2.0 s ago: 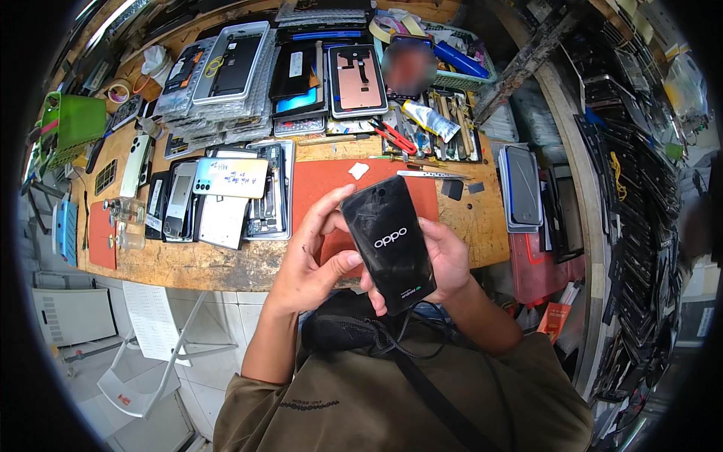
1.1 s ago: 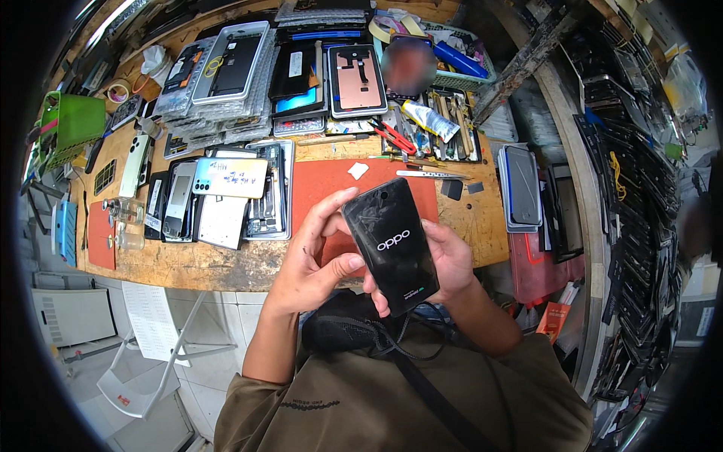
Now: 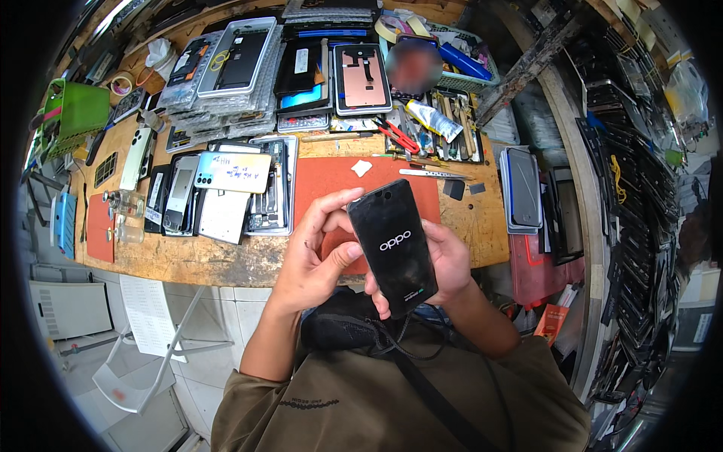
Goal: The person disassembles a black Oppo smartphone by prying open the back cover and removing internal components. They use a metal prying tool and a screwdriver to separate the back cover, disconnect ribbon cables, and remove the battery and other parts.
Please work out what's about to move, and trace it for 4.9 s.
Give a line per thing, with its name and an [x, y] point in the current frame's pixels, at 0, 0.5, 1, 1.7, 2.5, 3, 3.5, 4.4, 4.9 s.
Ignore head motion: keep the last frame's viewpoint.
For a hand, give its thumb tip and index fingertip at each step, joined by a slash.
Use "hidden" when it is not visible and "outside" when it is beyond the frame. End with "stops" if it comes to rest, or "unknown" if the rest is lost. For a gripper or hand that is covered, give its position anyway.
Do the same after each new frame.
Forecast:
black Oppo smartphone: [394, 246] [396, 247] [397, 244] [380, 218] [354, 235] [352, 227] [351, 221] [355, 224] [350, 241]
left hand: [368, 249]/[354, 188] [367, 251]/[354, 190] [365, 244]/[353, 181] [347, 228]/[362, 207] [348, 239]/[342, 231] [349, 232]/[343, 216] [351, 223]/[341, 183] [351, 229]/[340, 218] [344, 246]/[337, 235]
right hand: [422, 218]/[365, 244] [424, 219]/[368, 246] [434, 210]/[369, 238] [385, 231]/[392, 190] [378, 241]/[381, 231] [378, 230]/[391, 228] [379, 172]/[374, 186] [376, 233]/[378, 221] [381, 248]/[379, 237]

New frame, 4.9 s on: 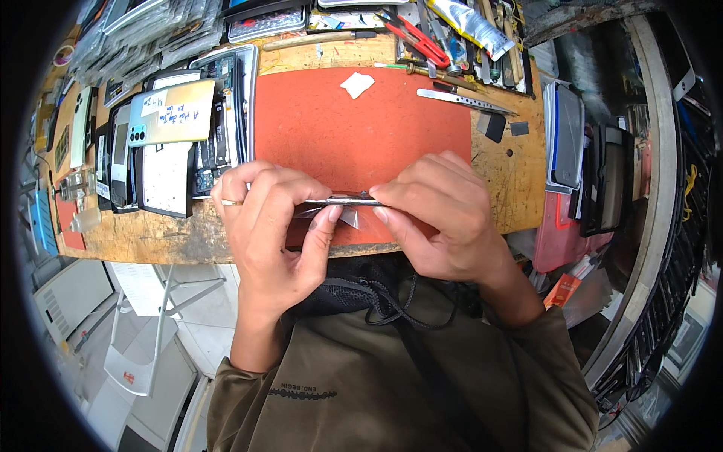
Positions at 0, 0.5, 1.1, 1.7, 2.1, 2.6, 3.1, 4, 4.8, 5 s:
black Oppo smartphone: [339, 203] [341, 197] [342, 193] [345, 188] [343, 182] [339, 184] [331, 187] [327, 199] [341, 192] [340, 190]
metal tweezers: [464, 102] [464, 102] [464, 102] [464, 102] [464, 102] [464, 102] [464, 102] [464, 102] [455, 95] [454, 123]
left hand: [330, 208]/[319, 196] [334, 210]/[341, 198] [336, 208]/[346, 197] [337, 193]/[336, 178] [339, 185]/[326, 161] [338, 188]/[322, 159] [335, 195]/[318, 165] [336, 203]/[326, 186] [333, 198]/[324, 183] [330, 197]/[322, 182]
right hand: [386, 213]/[384, 199] [382, 205]/[380, 190] [386, 195]/[380, 188] [404, 182]/[404, 173] [412, 174]/[422, 166] [392, 177]/[405, 172] [370, 192]/[372, 178] [358, 215]/[367, 202] [478, 105]/[470, 91] [464, 110]/[471, 96]

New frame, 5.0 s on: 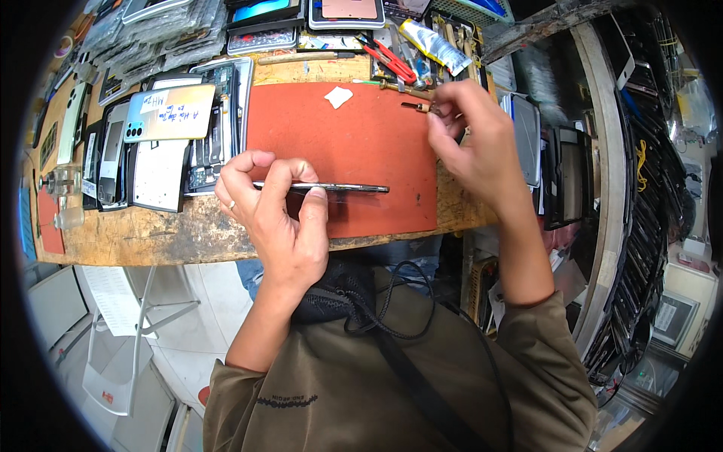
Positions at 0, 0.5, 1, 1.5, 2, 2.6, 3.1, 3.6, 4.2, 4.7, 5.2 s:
metal tweezers: [421, 128] [416, 218] [377, 237] [362, 235] [378, 246] [357, 232] [352, 230] [366, 245] [392, 239] [377, 244] [372, 195]
right hand: [429, 118]/[435, 105] [378, 208]/[386, 194] [353, 227]/[352, 217] [345, 231]/[342, 218] [345, 227]/[344, 205] [342, 230]/[337, 213] [338, 228]/[333, 211] [341, 229]/[334, 209] [359, 219]/[348, 195] [353, 220]/[342, 195] [338, 190]/[340, 179]

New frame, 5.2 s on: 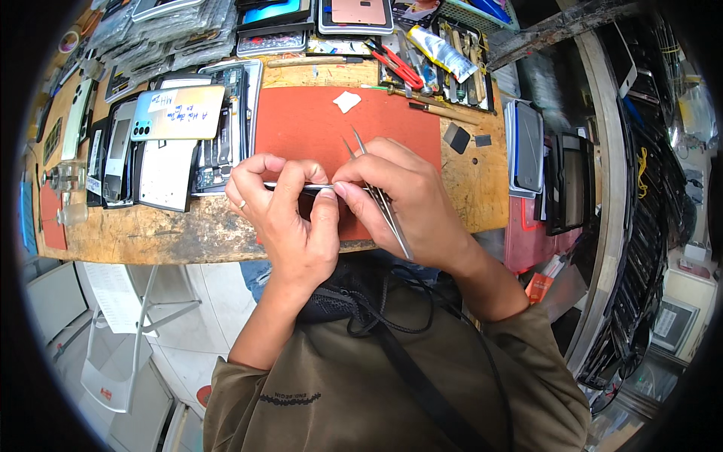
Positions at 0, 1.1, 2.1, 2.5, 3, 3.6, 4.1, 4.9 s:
metal tweezers: [378, 199] [419, 149] [411, 118] stops
right hand: [344, 193]/[347, 182] [412, 131]/[400, 116] [361, 200]/[367, 182] [354, 197]/[361, 181] [361, 193]/[363, 175] [357, 189]/[352, 180] [367, 213]/[361, 195] [388, 189]/[369, 170]

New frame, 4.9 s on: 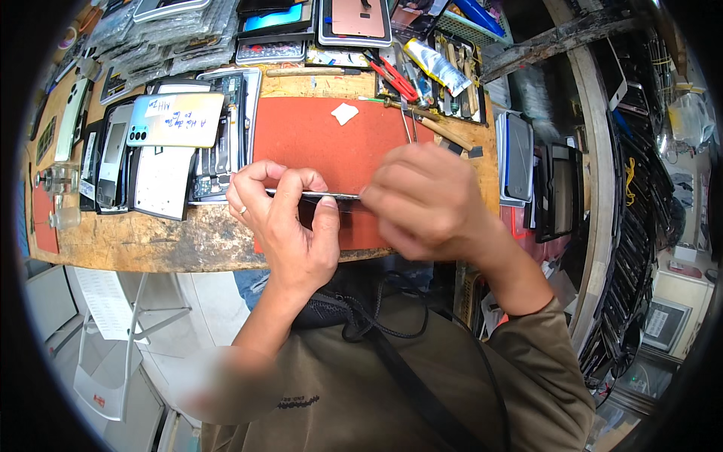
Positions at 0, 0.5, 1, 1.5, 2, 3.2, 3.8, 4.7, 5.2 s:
metal tweezers: [410, 130] [425, 155] [446, 218] [400, 243] [376, 264] [380, 262] [378, 272] [393, 263] [398, 261]
right hand: [386, 200]/[368, 182] [438, 175]/[441, 168] [403, 203]/[409, 183] [359, 225]/[359, 206] [349, 231]/[346, 218] [349, 236]/[345, 214] [351, 241]/[347, 223] [362, 234]/[360, 216] [365, 230]/[361, 212]

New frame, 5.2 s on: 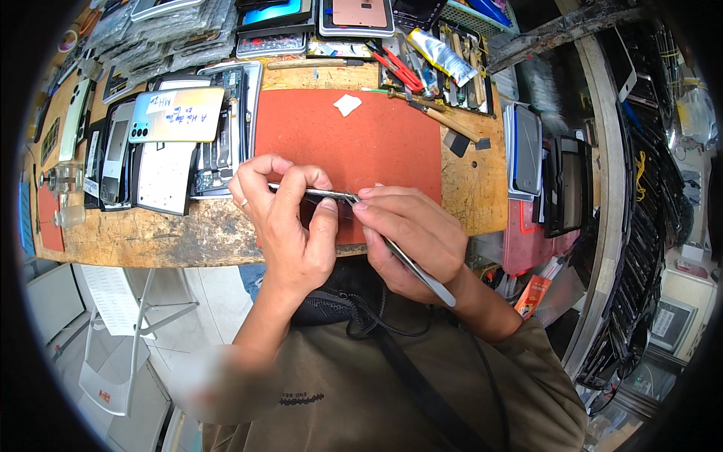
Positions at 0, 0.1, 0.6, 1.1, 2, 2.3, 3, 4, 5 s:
metal tweezers: [402, 255] [407, 253] [406, 253] [422, 135] [439, 145] stops
right hand: [369, 223]/[363, 204] [369, 222]/[364, 203] [370, 225]/[364, 204] [434, 141]/[431, 107] [364, 201]/[362, 187] [366, 198]/[364, 188] [376, 204]/[382, 180] stops

